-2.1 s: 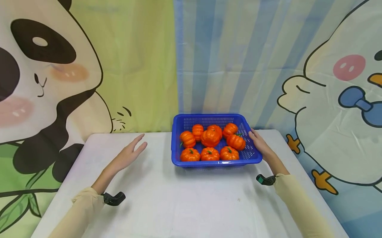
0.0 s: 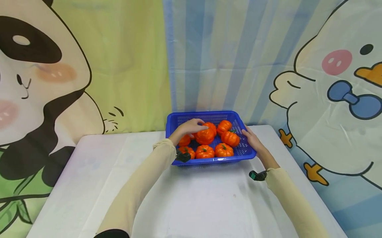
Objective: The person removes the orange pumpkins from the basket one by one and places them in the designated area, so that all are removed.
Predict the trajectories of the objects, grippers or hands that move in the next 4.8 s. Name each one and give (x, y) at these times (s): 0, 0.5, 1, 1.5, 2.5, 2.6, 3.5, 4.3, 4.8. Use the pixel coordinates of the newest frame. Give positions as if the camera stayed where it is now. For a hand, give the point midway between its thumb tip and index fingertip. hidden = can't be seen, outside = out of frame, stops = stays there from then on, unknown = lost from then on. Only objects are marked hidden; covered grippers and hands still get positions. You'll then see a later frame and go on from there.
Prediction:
orange toy pumpkin: (205, 136) (205, 136) (204, 136) (205, 136) (170, 123) (164, 125) (140, 131) (118, 142) (112, 144)
left hand: (205, 126) (206, 129) (207, 130) (207, 131) (165, 120) (159, 121) (133, 129) (114, 141) (108, 144)

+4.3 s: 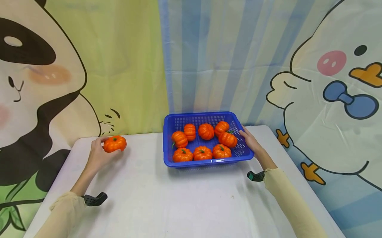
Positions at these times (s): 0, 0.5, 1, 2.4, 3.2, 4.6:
orange toy pumpkin: (115, 144) (108, 146) stops
left hand: (111, 143) (105, 146) (104, 148) (125, 167) (159, 159) (206, 121)

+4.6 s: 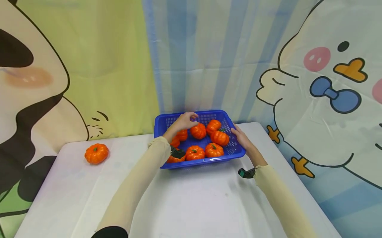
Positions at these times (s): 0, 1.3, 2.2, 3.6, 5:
orange toy pumpkin: (198, 131) (199, 131) (194, 121) (123, 143) (122, 146)
left hand: (198, 120) (200, 130) (194, 121) (120, 142) (121, 143)

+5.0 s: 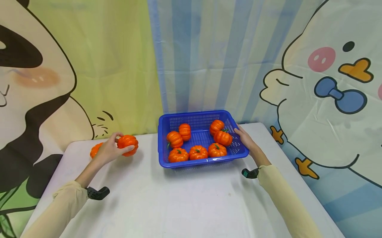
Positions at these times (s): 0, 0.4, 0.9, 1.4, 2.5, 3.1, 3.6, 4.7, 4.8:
left hand: (125, 142) (128, 140) (124, 143) (126, 144) (123, 151) (124, 152) (123, 152) (141, 158) (143, 157)

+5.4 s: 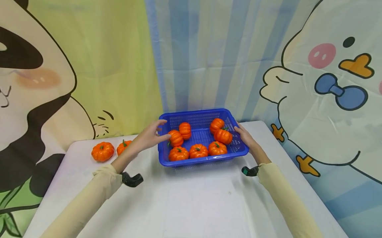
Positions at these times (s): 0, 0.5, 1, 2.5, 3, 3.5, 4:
orange toy pumpkin: (185, 130) (185, 130) (185, 131) (130, 157) (133, 157) (136, 151) (137, 150)
left hand: (167, 129) (187, 123) (188, 129) (127, 155) (128, 154) (133, 146) (134, 146)

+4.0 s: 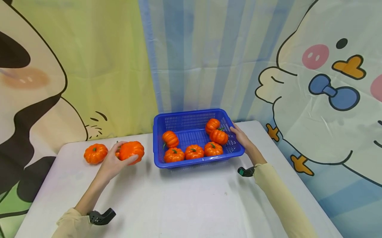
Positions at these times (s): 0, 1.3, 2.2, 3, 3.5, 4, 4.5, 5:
orange toy pumpkin: (131, 152) (135, 152) (134, 153) (133, 153) (139, 156) (148, 146) stops
left hand: (128, 148) (129, 152) (128, 153) (129, 154) (135, 156) (145, 147) (145, 146) (137, 165)

